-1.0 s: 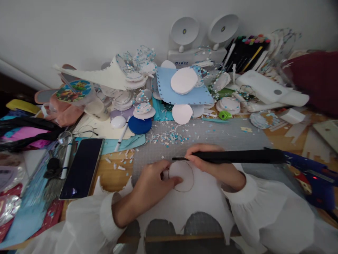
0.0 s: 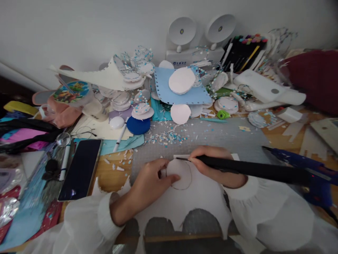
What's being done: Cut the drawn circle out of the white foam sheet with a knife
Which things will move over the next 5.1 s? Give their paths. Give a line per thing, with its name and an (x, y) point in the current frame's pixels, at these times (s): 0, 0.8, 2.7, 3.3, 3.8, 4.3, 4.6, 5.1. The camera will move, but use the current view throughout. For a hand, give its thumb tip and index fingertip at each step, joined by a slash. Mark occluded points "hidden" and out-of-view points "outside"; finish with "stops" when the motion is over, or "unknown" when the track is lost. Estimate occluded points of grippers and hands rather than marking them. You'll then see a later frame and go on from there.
black utility knife: (239, 167) (244, 173) hidden (262, 174) (260, 186) (258, 195) (256, 196) (253, 193)
white foam sheet with round cutouts: (180, 198) (180, 197) (182, 201) (184, 203) (179, 193) stops
left hand: (176, 176)/(173, 173) (177, 175)/(173, 173) (183, 181)/(183, 166) (183, 180)/(188, 172) (178, 168)/(180, 167) stops

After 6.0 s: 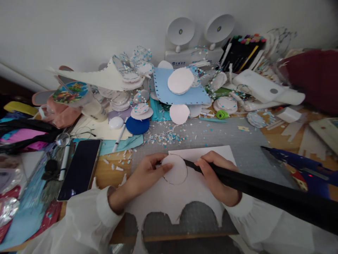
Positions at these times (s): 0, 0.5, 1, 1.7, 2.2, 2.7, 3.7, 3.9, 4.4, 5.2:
black utility knife: (249, 185) (251, 183) (250, 183) (252, 178) (259, 163) (249, 171) (235, 167) (232, 163) (237, 158) (247, 146)
white foam sheet with round cutouts: (175, 192) (175, 192) (176, 192) (176, 193) (175, 192) (179, 201) (180, 200) (180, 200) (180, 203) (180, 204)
white foam circle: (174, 169) (175, 169) (175, 170) (175, 170) (173, 168) (180, 178) stops
left hand: (175, 163)/(176, 164) (175, 164)/(176, 165) (177, 164)/(177, 165) (175, 165)/(175, 166) (174, 164)/(175, 165) (177, 174)/(179, 169) (176, 173)/(163, 182) (175, 174)/(163, 182) (176, 174)/(163, 181) (180, 178)/(175, 174)
right hand: (199, 160)/(198, 168) (198, 159)/(197, 169) (195, 158)/(195, 169) (197, 172)/(198, 169) (206, 159)/(210, 162) (204, 163)/(208, 162) (190, 166)/(186, 166) (189, 164)/(185, 164) (193, 162)/(192, 162) (209, 153)/(211, 157)

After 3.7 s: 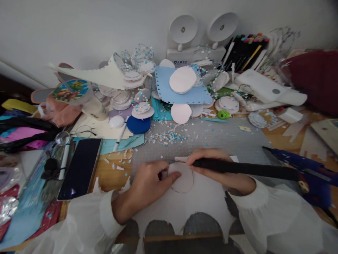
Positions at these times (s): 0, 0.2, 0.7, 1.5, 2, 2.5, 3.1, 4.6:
black utility knife: (239, 168) (236, 163) (240, 158) (251, 147) (254, 149) (251, 171) (247, 202) outside
white foam sheet with round cutouts: (182, 200) (182, 201) (182, 202) (182, 204) (183, 206) (177, 194) (176, 192) (180, 210)
white foam circle: (181, 178) (181, 178) (182, 179) (181, 178) (181, 180) (176, 170) (175, 169) (182, 186)
left hand: (177, 173)/(165, 182) (177, 174)/(164, 182) (178, 174)/(165, 181) (182, 178)/(177, 174) (181, 186)/(177, 171) (173, 172)/(173, 163) (171, 170)/(170, 158) (180, 249)/(186, 187)
right hand: (192, 166)/(188, 166) (191, 164)/(188, 164) (196, 162)/(194, 163) (211, 153)/(214, 157) (215, 149)/(217, 151) unknown

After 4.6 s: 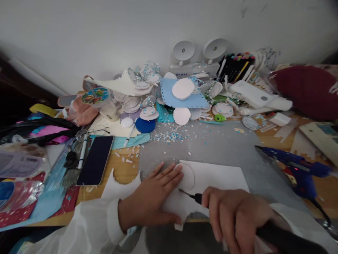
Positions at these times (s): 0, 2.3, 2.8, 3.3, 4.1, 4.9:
black utility knife: (246, 222) (244, 187) (250, 157) (219, 141) (210, 135) (213, 143)
white foam sheet with round cutouts: (181, 199) (181, 199) (181, 199) (180, 184) (179, 181) (178, 180)
white foam circle: (183, 177) (183, 177) (183, 177) (182, 164) (178, 164) (179, 163)
right hand: outside (265, 216)/(255, 206) (272, 148)/(267, 165) (239, 125)/(215, 129) (208, 132)/(209, 130) (199, 138)/(197, 130)

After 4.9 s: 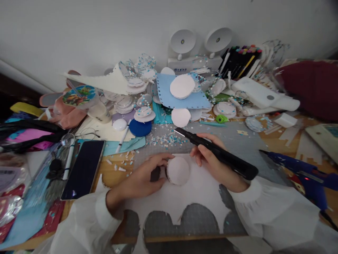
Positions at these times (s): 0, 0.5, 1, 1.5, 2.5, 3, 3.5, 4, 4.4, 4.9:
black utility knife: (217, 152) (216, 152) (224, 156) (230, 155) (223, 150) (226, 148) (227, 148) (224, 147) stops
left hand: (165, 179)/(175, 158) (175, 183)/(188, 176) (174, 182)/(186, 174) (171, 190)/(182, 180) (174, 170)/(170, 167) (174, 169)/(170, 167) (172, 168)/(169, 167) (172, 169)/(169, 169) stops
right hand: (200, 146)/(198, 136) (198, 146)/(194, 138) (200, 147)/(202, 140) (208, 157)/(204, 147) (208, 144)/(199, 147) (205, 147)/(200, 153) (206, 148)/(203, 156) stops

